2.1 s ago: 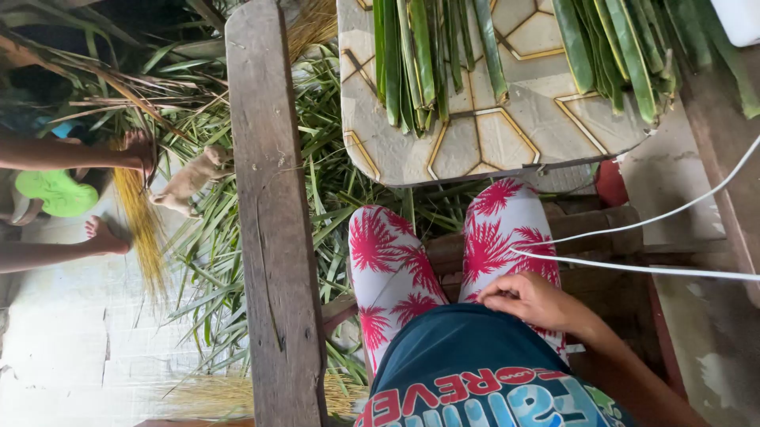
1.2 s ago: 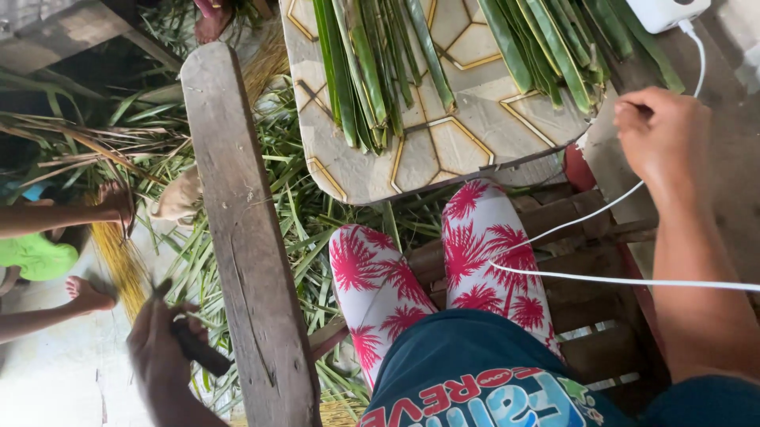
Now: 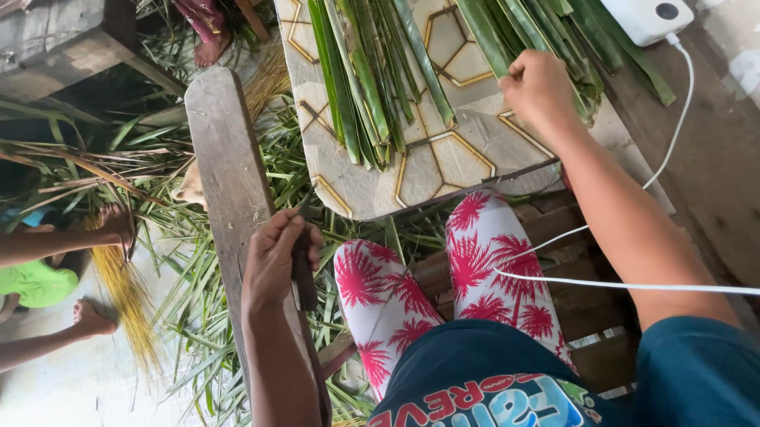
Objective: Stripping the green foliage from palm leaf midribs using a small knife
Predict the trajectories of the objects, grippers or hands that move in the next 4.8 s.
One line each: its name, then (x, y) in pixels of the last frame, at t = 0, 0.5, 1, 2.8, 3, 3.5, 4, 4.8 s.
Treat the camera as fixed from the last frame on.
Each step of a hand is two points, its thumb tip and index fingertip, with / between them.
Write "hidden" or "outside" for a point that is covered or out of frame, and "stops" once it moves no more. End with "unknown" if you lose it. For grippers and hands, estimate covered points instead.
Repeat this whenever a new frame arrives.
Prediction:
small knife with dark handle: (302, 251) (380, 229) (377, 181) (168, 298) (171, 298) (240, 274) (317, 246) (314, 247)
palm leaflet with thin midrib: (487, 38) (468, 57) (336, 94) (138, 208) (145, 210) (182, 186) (260, 169) (260, 170)
left hand: (302, 219)/(307, 224) (394, 204)/(402, 193) (382, 148)/(385, 151) (181, 293)/(190, 298) (181, 296)/(191, 293) (231, 239)/(226, 239) (317, 214)/(311, 213) (311, 217)/(310, 214)
right hand: (502, 84)/(507, 82) (481, 108)/(486, 105) (426, 204)/(421, 195) (679, 366)/(622, 345) (597, 368)/(558, 363) (383, 287)/(373, 279) (366, 262)/(361, 254) (353, 260)/(354, 263)

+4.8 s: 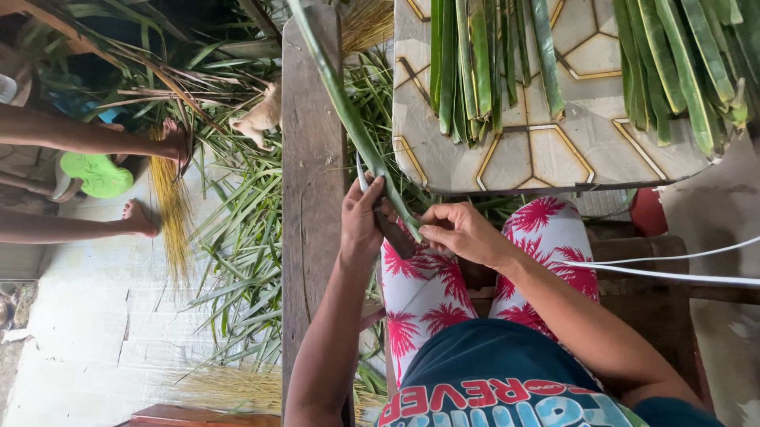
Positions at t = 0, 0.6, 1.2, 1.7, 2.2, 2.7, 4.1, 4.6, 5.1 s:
small knife with dark handle: (376, 210) (381, 208) (381, 201) (379, 203) (390, 196) (400, 199) (390, 285) (397, 279) (386, 268)
palm leaflet with thin midrib: (350, 119) (341, 115) (317, 118) (333, 120) (349, 114) (373, 117) (315, 148) (310, 150) (317, 148)
left hand: (382, 180)/(380, 177) (387, 181)/(382, 178) (394, 188)/(382, 179) (390, 190)/(380, 182) (400, 192)/(387, 181) (406, 195)/(393, 180) (392, 257)/(395, 240) (402, 246)/(407, 231) (399, 236)/(403, 226)
right hand: (419, 232)/(419, 235) (431, 232)/(431, 233) (429, 230)/(439, 229) (431, 235)/(434, 237) (430, 232)/(435, 239) (423, 224)/(427, 235) (419, 210)/(423, 227) (417, 233)/(428, 257) (423, 248)/(438, 265)

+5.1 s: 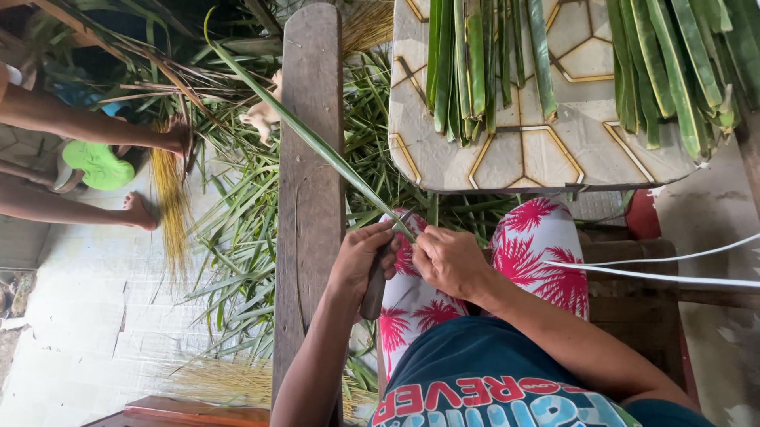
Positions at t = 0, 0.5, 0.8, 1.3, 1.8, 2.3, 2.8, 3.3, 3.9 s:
small knife with dark handle: (380, 263) (345, 236) (342, 215) (366, 194) (396, 186) (417, 201) (417, 206) (400, 200) (377, 194)
palm leaflet with thin midrib: (315, 142) (324, 142) (326, 143) (335, 134) (356, 128) (342, 131) (341, 128) (337, 120) (335, 119)
left hand: (393, 231)/(398, 222) (343, 206)/(348, 197) (339, 181)/(344, 174) (355, 163)/(360, 154) (386, 155)/(385, 144) (409, 169)/(411, 156) (413, 171)/(415, 158) (402, 168)/(405, 156) (375, 163)/(377, 151)
right hand: (416, 244)/(430, 260) (413, 263)/(425, 278) (427, 289)/(421, 244) (690, 314)/(662, 324) (610, 119)/(587, 107) (447, 176)/(455, 149) (452, 167)/(449, 161) (439, 173)/(444, 167) (450, 185)/(452, 183)

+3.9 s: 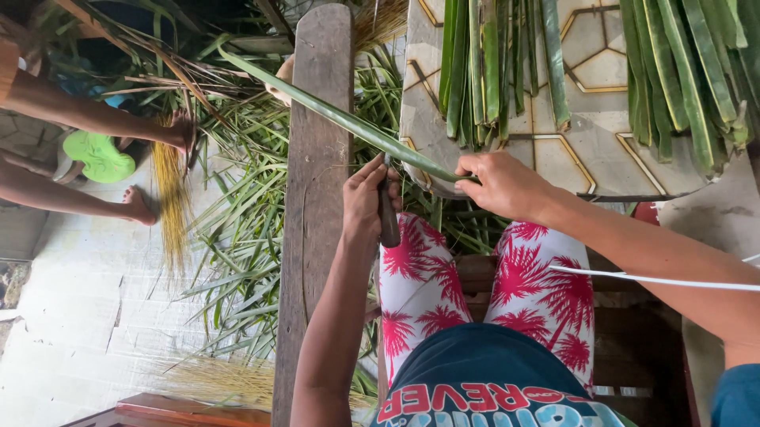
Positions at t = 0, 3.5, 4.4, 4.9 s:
small knife with dark handle: (386, 198) (412, 212) (435, 161) (312, 156)
palm leaflet with thin midrib: (347, 121) (502, 95) (412, 80) outside
left hand: (384, 166)/(387, 155) (435, 181)/(427, 189) (448, 126)/(441, 128) (320, 127)/(317, 131)
right hand: (462, 192)/(464, 189) (629, 156)/(625, 151) (497, 161)/(497, 124) (668, 61)/(630, 50)

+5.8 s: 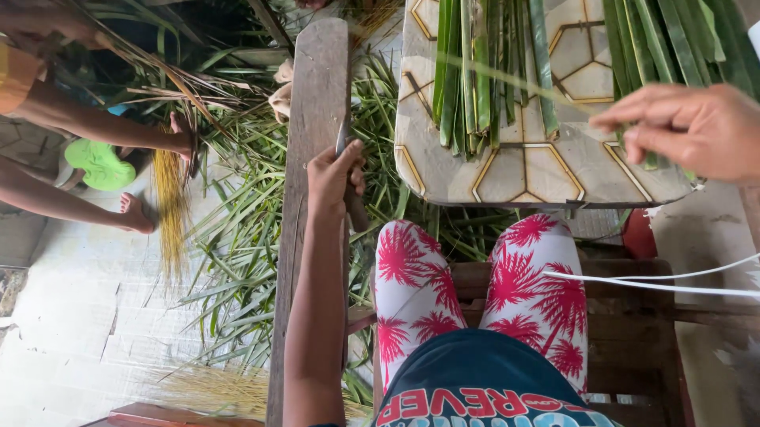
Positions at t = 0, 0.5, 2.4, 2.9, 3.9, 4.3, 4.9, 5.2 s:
small knife with dark handle: (348, 176) (366, 181) (320, 185) (320, 186) (346, 202) (335, 201) (323, 216) (325, 217)
palm leaflet with thin midrib: (499, 75) (450, 152) (423, 138) (423, 148) (381, 215) (396, 222) (384, 235) (372, 226)
left hand: (358, 147)/(360, 152) (376, 149)/(380, 153) (324, 160)/(320, 157) (324, 161)/(324, 155) (367, 179)/(367, 171) (349, 176)/(345, 152) (325, 192)/(307, 175) (328, 193)/(322, 188)
right hand: (631, 138)/(596, 127) (612, 184)/(624, 213) unknown

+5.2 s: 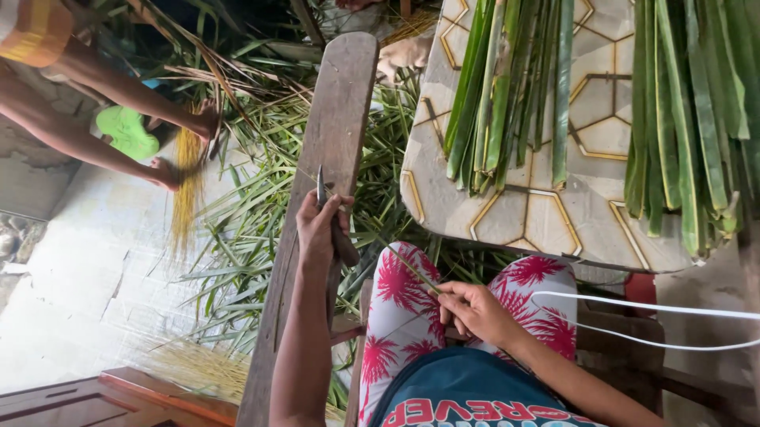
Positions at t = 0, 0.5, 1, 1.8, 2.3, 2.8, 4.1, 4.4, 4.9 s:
small knife with dark handle: (330, 218) (346, 223) (353, 222) (374, 253) (370, 258) (371, 260) (331, 232) (295, 223) (357, 263)
palm leaflet with thin midrib: (374, 235) (376, 229) (384, 228) (404, 239) (397, 237) (400, 239) (385, 238) (391, 253) (411, 249)
left hand: (336, 196)/(332, 191) (358, 201)/(356, 192) (351, 197)/(358, 187) (388, 227)/(394, 222) (385, 231)/(389, 223) (388, 235)/(393, 225) (335, 201)/(339, 193) (293, 193)/(295, 184) (372, 233)/(380, 219)
right hand: (440, 298)/(429, 292) (395, 251)/(388, 248) (400, 248)/(394, 243) (413, 250)/(406, 244) (405, 241)/(399, 239) (408, 244)/(403, 239) (421, 281)/(414, 279) (431, 288)/(424, 285) (426, 254)/(419, 251)

